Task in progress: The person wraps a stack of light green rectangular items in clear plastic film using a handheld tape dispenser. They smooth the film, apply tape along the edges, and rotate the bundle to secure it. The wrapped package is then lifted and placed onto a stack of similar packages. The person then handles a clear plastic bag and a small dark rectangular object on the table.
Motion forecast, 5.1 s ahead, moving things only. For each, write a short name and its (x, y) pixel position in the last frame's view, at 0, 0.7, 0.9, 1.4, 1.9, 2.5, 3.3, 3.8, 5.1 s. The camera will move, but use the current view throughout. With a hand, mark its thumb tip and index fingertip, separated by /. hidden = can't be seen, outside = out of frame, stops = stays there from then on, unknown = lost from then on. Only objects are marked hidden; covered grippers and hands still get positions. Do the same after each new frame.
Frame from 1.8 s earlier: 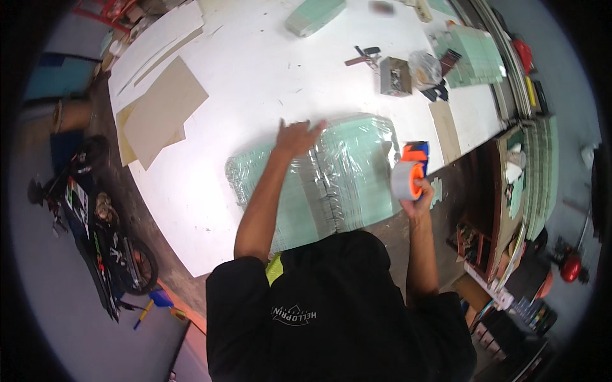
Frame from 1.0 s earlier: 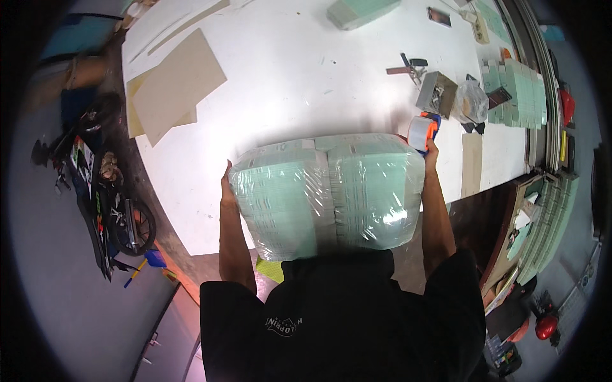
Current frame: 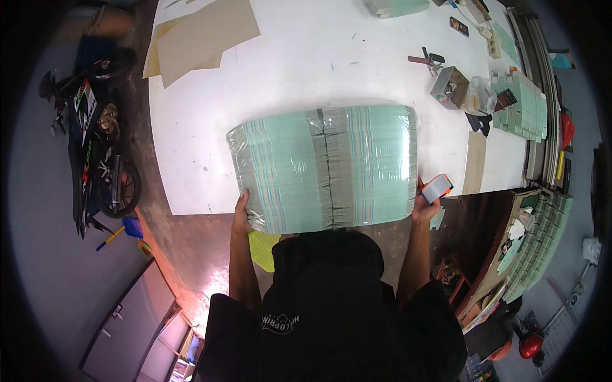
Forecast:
orange and blue tape dispenser: (437, 188) (427, 97) (423, 99) (442, 104) (345, 86) (344, 115) (338, 245) (335, 251) (444, 184)
left hand: (245, 190)/(256, 186) (225, 117)/(253, 118) (233, 112)/(257, 118) (217, 108)/(232, 108) (317, 115)/(295, 119) (312, 110)/(303, 112) (309, 105)/(310, 92) (340, 227)/(338, 183) (348, 107)/(325, 93)
right hand: (433, 194)/(427, 179) (430, 105)/(414, 94) (430, 108)/(415, 99) (440, 111)/(437, 100) (342, 82)/(348, 78) (337, 109)/(345, 105) (325, 261)/(343, 235) (322, 261)/(336, 237) (443, 185)/(439, 185)

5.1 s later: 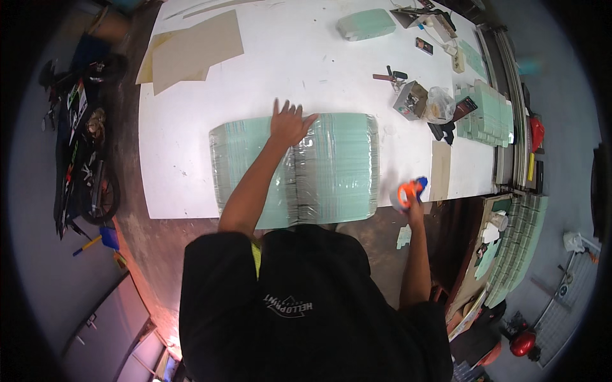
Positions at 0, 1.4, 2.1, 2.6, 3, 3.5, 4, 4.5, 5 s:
plastic-wrapped bundle of green cartons: (296, 169) (301, 191) (303, 187) (297, 189) (300, 192) (303, 191) (302, 190) (301, 189) (299, 186)
orange and blue tape dispenser: (410, 193) (402, 156) stops
left hand: (317, 118)/(299, 106) (305, 240)/(311, 222) (318, 259)/(324, 234) (341, 243)/(334, 219) (325, 258)/(327, 242) (349, 274)/(355, 244) (338, 270)/(344, 239) (218, 224)/(220, 219) (215, 175)/(218, 175)
right hand: (409, 194)/(406, 195) (374, 147)/(360, 149) (367, 170)/(368, 156) (363, 164)/(364, 154) (360, 161)/(363, 151) (364, 163)/(366, 152) (362, 162)/(363, 152) (390, 173)/(374, 183) (384, 164)/(363, 166)

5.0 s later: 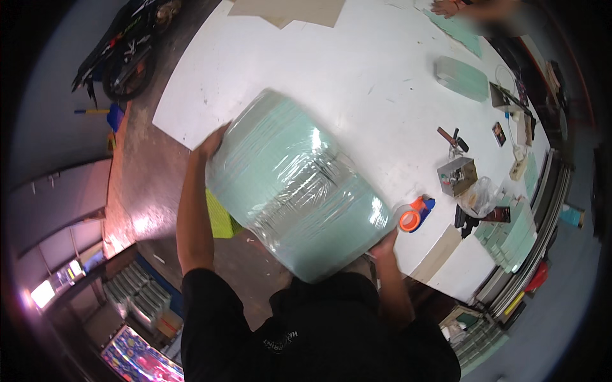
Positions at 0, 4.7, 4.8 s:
plastic-wrapped bundle of green cartons: (301, 184) (148, 314) (142, 318)
right hand: (395, 214)/(375, 203) (133, 300)/(139, 299) (135, 300)/(141, 298)

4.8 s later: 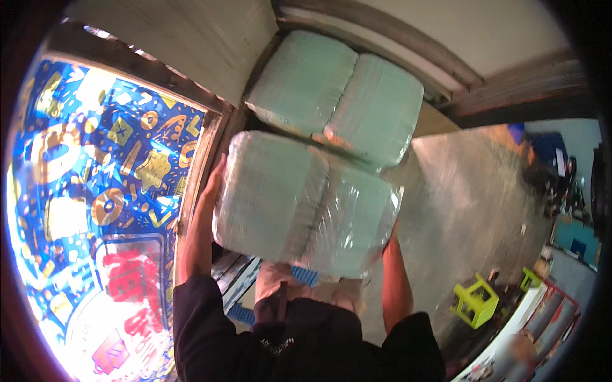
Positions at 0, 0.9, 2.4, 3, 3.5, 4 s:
plastic-wrapped bundle of green cartons: (306, 203) (295, 184) hidden hidden hidden hidden
left hand: (226, 159)/(241, 162) (257, 198)/(235, 172) (468, 254)/(464, 245) (473, 321)/(473, 313) (478, 339)/(477, 335) (482, 340)/(481, 337)
right hand: (392, 206)/(378, 205) (378, 267)/(367, 271) (402, 332)/(398, 329) (418, 349)/(416, 347) (440, 368)/(435, 368) (470, 372)/(469, 376)

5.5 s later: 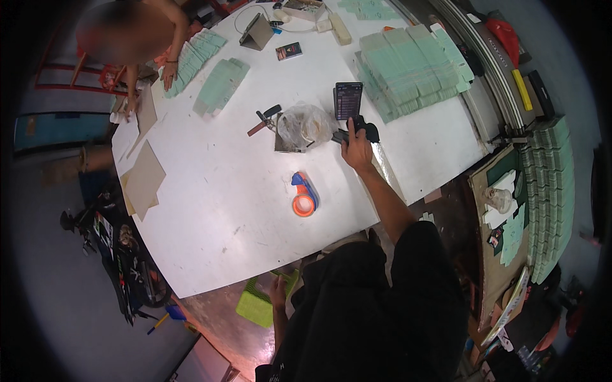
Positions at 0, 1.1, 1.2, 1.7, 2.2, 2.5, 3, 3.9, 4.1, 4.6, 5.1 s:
orange and blue tape dispenser: (304, 196) (304, 196) (304, 196) (304, 196) (304, 196) (304, 196) (326, 190) (387, 173) stops
left hand: (280, 277)/(280, 276) (290, 280)/(290, 280) (290, 280)/(291, 281) (290, 279)/(290, 279) (290, 279)/(290, 280) (294, 276)/(295, 276) (283, 269)/(284, 271) (268, 237)/(268, 240) (298, 243)/(295, 245) (417, 263)/(412, 262) (470, 301)/(468, 296)
right hand: (344, 142)/(351, 118) (340, 125)/(351, 99) (341, 125)/(352, 100) (339, 126)/(350, 100) (341, 128)/(352, 104) (337, 169)/(350, 149) (334, 195)/(340, 190) (364, 319)/(360, 324) (393, 297)/(394, 298) (461, 333)/(462, 331) (474, 339)/(476, 338)

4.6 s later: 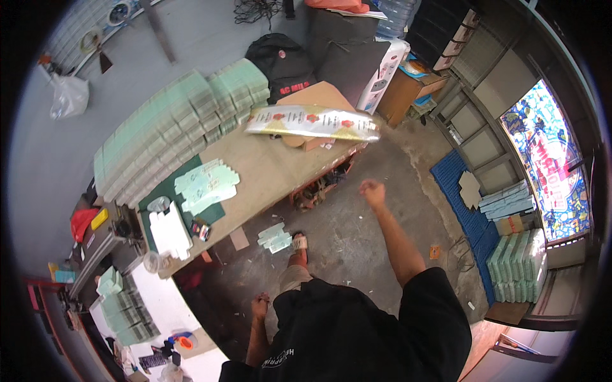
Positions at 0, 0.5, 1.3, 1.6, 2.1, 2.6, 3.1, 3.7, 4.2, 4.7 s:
long printed pack of plastic bags: (312, 122) (309, 129) (316, 124) (318, 95) (411, 117) (409, 133) (406, 184) (414, 167) (398, 169) (351, 208)
clear plastic bag: hidden hidden hidden hidden hidden hidden hidden hidden (435, 124) (380, 47)
left hand: (264, 293)/(267, 295) (308, 198)/(306, 199) (338, 133)/(331, 140) (336, 105)/(321, 91) (412, 143)/(402, 139) (398, 173)/(388, 172) (399, 206)/(389, 204) (400, 213)/(390, 213) (393, 203)/(384, 202) (356, 228)/(354, 226)
right hand: (362, 184)/(360, 182) (376, 148)/(375, 143) (361, 113)/(358, 110) (351, 67)/(351, 63) (438, 84)/(436, 82) (447, 100)/(447, 98) (432, 152)/(429, 156) (468, 143)/(463, 139) (422, 131)/(417, 127) outside

